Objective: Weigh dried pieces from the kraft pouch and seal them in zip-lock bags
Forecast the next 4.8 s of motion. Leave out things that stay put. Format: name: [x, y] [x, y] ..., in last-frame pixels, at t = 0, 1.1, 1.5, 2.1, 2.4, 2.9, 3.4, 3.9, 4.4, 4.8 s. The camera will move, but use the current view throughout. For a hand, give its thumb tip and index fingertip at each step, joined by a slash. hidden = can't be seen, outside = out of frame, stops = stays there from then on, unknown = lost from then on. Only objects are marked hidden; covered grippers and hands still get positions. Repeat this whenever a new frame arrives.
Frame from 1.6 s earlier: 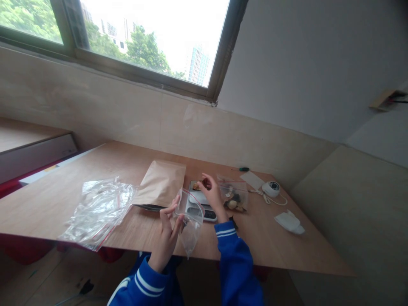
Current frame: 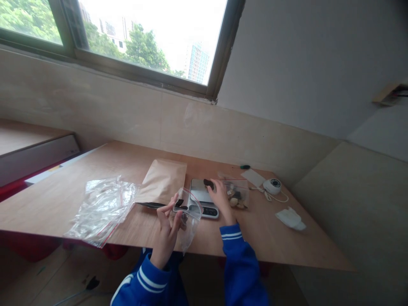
clear zip-lock bag with red seal: [187, 219] [185, 220] [184, 219] [184, 222] [185, 215] [180, 224] [194, 240] [197, 236] [191, 239] [191, 235]
left hand: [179, 212]/[175, 208] [178, 212]/[173, 210] [176, 211]/[171, 209] [177, 214]/[172, 210] [180, 217]/[171, 214] [160, 213]/[161, 207] [173, 217]/[174, 219] [188, 228]/[186, 225] [165, 220]/[165, 223] [167, 223]/[168, 222]
right hand: [209, 185]/[208, 180] [209, 185]/[208, 177] [208, 186]/[206, 183] [210, 210]/[206, 202] [192, 216]/[196, 199] [202, 216]/[194, 211] [225, 224]/[212, 221] [215, 220]/[204, 214] [220, 223]/[213, 221] [225, 225]/[219, 222]

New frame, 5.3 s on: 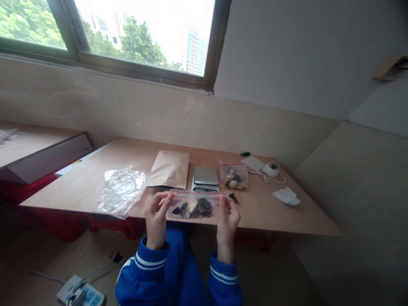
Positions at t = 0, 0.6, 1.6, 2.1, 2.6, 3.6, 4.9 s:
left hand: [172, 195]/[174, 195] [171, 195]/[175, 196] [171, 196]/[172, 196] [174, 197]/[173, 197] [174, 196]/[173, 197] [176, 202]/[180, 200] [179, 200]/[179, 200]
right hand: [222, 197]/[217, 197] [225, 197]/[219, 198] [218, 197]/[215, 196] [213, 197]/[210, 196] [212, 197]/[208, 197] [210, 198]/[207, 196] [207, 200]/[205, 201]

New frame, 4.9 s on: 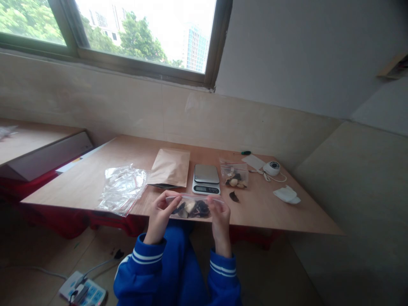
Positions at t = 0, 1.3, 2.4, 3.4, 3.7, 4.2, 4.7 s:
left hand: [180, 198]/[179, 198] [185, 200]/[185, 200] [190, 203]/[188, 204] [190, 204]/[191, 203] [189, 202]/[189, 202] [180, 195]/[186, 207] [170, 189]/[185, 196]
right hand: [208, 199]/[206, 199] [203, 200]/[203, 202] [198, 201]/[197, 202] [193, 202]/[191, 202] [192, 200]/[190, 200] [204, 198]/[192, 202] [219, 196]/[199, 195]

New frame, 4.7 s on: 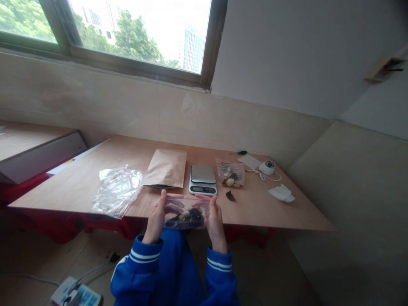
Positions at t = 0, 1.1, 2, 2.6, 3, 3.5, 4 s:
clear zip-lock bag with red seal: [186, 212] [191, 195] [232, 177] stops
dark curved dried piece: [230, 196] [230, 196] [228, 196] [206, 175] stops
left hand: [167, 190]/[181, 197] [171, 194]/[172, 187] [151, 197]/[159, 199] [150, 196]/[153, 191] [155, 183]/[162, 179] [160, 181]/[164, 176] [161, 185]/[164, 183]
right hand: [215, 195]/[196, 195] [206, 195]/[212, 191] [226, 200]/[225, 196] [206, 177]/[204, 177] [174, 190]/[166, 187] [171, 185]/[168, 183] [173, 187]/[168, 186]

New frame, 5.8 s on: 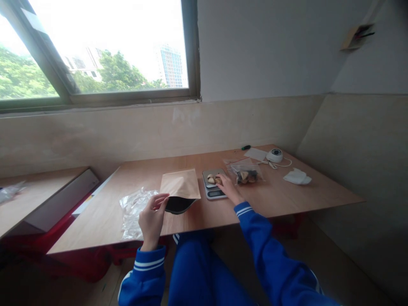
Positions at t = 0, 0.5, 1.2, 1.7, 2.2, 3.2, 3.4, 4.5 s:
bunch of tan and brown dried pieces: hidden hidden hidden [186, 206] [196, 200] [217, 173] stops
left hand: [167, 198]/[166, 196] [174, 194]/[174, 192] [177, 200]/[178, 200] [176, 197]/[176, 196] [174, 195]/[173, 195] [177, 201]/[176, 201] [177, 200]/[176, 201] [181, 202]/[179, 201]
right hand: [218, 184]/[215, 177] [193, 201]/[188, 203] [180, 195]/[176, 193] [191, 204]/[183, 201] [203, 201]/[199, 195] [218, 165]/[215, 170] [221, 162]/[216, 166] [184, 202]/[178, 200]

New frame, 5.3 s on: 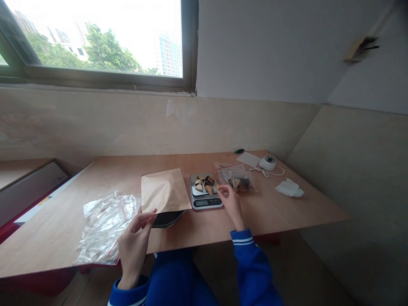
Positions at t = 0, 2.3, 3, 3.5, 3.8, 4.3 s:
small dark dried piece: hidden hidden [168, 211] [203, 199] [199, 189] hidden
left hand: [154, 216]/[154, 216] [164, 215]/[164, 214] [160, 211]/[160, 210] [153, 210]/[151, 209] [154, 211]/[152, 211] [155, 212]/[153, 212]

